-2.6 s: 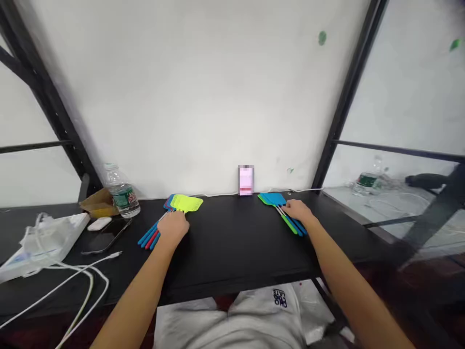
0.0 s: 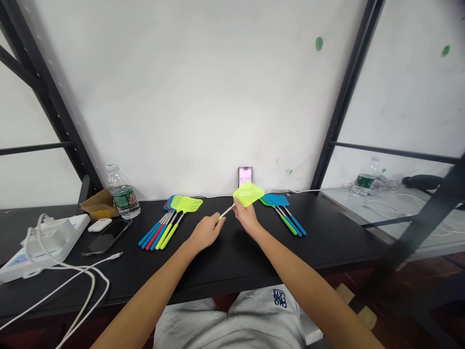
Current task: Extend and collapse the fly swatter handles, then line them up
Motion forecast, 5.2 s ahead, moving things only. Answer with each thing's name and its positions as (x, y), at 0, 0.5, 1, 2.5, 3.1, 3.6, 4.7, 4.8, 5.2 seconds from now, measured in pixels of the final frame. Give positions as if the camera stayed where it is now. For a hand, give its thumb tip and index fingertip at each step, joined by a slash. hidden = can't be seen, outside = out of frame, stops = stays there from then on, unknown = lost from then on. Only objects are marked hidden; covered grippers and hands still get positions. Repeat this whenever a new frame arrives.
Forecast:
yellow-green fly swatter: (248, 194) (251, 196) (256, 206) (257, 207) (257, 208) (256, 206) (261, 194) (259, 194) (258, 196)
yellow-green handle grip: (219, 219) (221, 219) hidden hidden hidden hidden (209, 219) stops
telescopic metal rod: (227, 210) (230, 211) (229, 218) hidden hidden hidden (232, 227) (232, 228) (228, 226)
left hand: (224, 219)/(220, 227) (224, 221)/(221, 226) (227, 222)/(222, 229) (227, 222)/(225, 225) (229, 223)/(215, 234) (228, 226)/(210, 235) (215, 218)/(208, 224) (214, 220)/(209, 224) (217, 216)/(214, 220)

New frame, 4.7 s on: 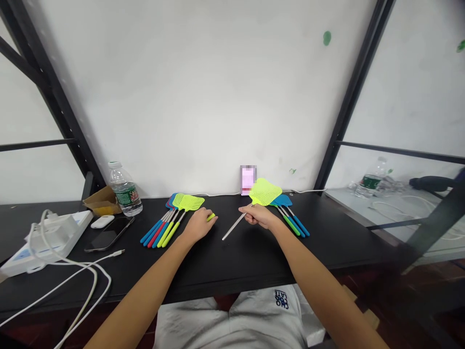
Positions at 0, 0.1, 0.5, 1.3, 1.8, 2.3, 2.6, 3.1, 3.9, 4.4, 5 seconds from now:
yellow-green fly swatter: (264, 193) (262, 193) (261, 195) (241, 201) (238, 200) (237, 196) (237, 197) (259, 192) (244, 207) (241, 207) (240, 209)
yellow-green handle grip: (211, 217) (211, 218) (212, 220) (197, 228) stops
telescopic metal rod: (235, 226) (235, 227) (230, 225) (213, 240) (211, 242) (209, 240) (209, 240) (211, 238) (213, 240) (213, 240) (225, 230)
left hand: (217, 217)/(210, 223) (216, 219)/(211, 223) (219, 215)/(217, 218) (232, 219)/(229, 228) (231, 216)/(227, 226) (228, 213)/(225, 223) (230, 212)/(225, 223) (230, 214)/(224, 226) (229, 222)/(228, 228) (232, 226)/(230, 230) (230, 230)/(228, 234)
right hand: (239, 209)/(252, 216) (238, 208)/(251, 217) (237, 205)/(248, 215) (234, 206)/(239, 217) (231, 206)/(235, 216) (233, 203)/(232, 216) (232, 202)/(233, 216) (251, 195)/(254, 203) (243, 215)/(248, 217) (245, 212)/(248, 213) (242, 212)/(251, 213)

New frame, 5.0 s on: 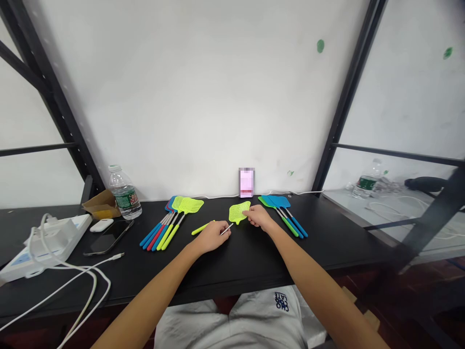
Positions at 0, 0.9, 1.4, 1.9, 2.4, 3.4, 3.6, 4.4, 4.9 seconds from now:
yellow-green fly swatter: (239, 211) (239, 205) (239, 204) (238, 204) (237, 203) (238, 202) (242, 203) (268, 196) (269, 196)
yellow-green handle grip: (199, 229) (199, 229) (199, 229) (199, 229) (199, 229) (199, 229) (199, 229) (212, 224) (215, 222)
telescopic metal rod: (224, 233) (211, 242) (211, 242) (210, 241) (211, 241) (211, 242) (213, 241) (235, 212) (236, 212)
left hand: (230, 232)/(227, 236) (228, 224)/(227, 231) stops
right hand: (241, 214)/(250, 215) (240, 212)/(238, 211) (240, 212)/(238, 211) (237, 208)/(237, 214) (236, 210)/(237, 216) (225, 215)/(228, 226) (227, 214)/(231, 224) (250, 201)/(252, 208) (251, 201)/(254, 207)

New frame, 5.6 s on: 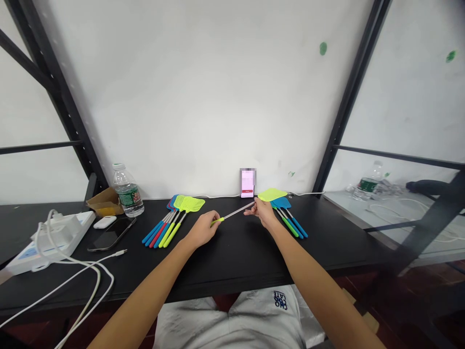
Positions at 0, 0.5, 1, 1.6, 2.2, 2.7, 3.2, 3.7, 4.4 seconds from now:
yellow-green fly swatter: (271, 195) (267, 195) (259, 194) (255, 196) (252, 196) (252, 198) (251, 197) (248, 201) (262, 193)
yellow-green handle grip: (219, 221) (220, 221) (220, 222) (219, 223) (219, 222) (220, 222) (212, 233) (203, 245) hidden
telescopic metal rod: (239, 209) (238, 210) (232, 214) (229, 215) (228, 215) (228, 216) (231, 216) (228, 217) (232, 217)
left hand: (220, 221)/(220, 222) (224, 221)/(223, 222) (229, 223)/(218, 230) (228, 223)/(217, 229) (228, 222)/(216, 228) (230, 223)/(217, 229) (231, 220)/(227, 231) stops
right hand: (253, 198)/(256, 205) (250, 200)/(253, 207) (241, 202)/(241, 221) (233, 206)/(237, 222) stops

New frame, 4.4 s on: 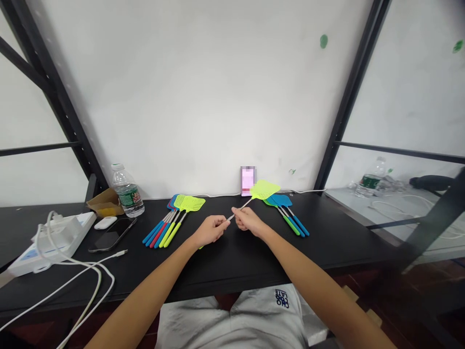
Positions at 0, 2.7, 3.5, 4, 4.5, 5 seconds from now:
yellow-green fly swatter: (262, 191) (251, 202) (209, 178) (293, 163) (284, 197) (285, 200)
yellow-green handle grip: hidden hidden (225, 222) (293, 198) (300, 215) (303, 221)
telescopic metal rod: (232, 216) (232, 215) (218, 201) (293, 185) (294, 207) (295, 210)
left hand: (230, 222)/(224, 230) (232, 218)/(227, 228) (221, 205)/(226, 210) (196, 217)/(190, 216) (196, 220)/(187, 218) (189, 220)/(182, 216)

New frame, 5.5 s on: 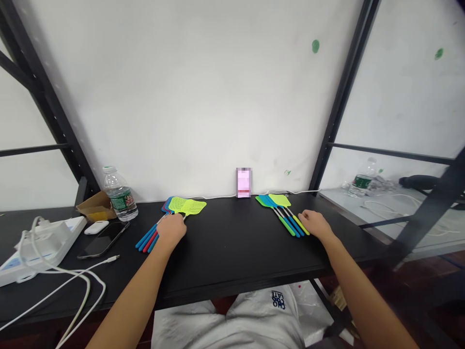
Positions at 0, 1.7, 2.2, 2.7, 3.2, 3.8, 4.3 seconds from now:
yellow-green fly swatter: (191, 207) (248, 196) (248, 196) (247, 196) (246, 196) (251, 196) (254, 191)
left hand: (181, 225)/(178, 223) (226, 217)/(225, 222) (228, 214)/(225, 224) (229, 215)/(223, 227) (233, 224)/(220, 227) (233, 220)/(222, 225) (233, 216)/(233, 219)

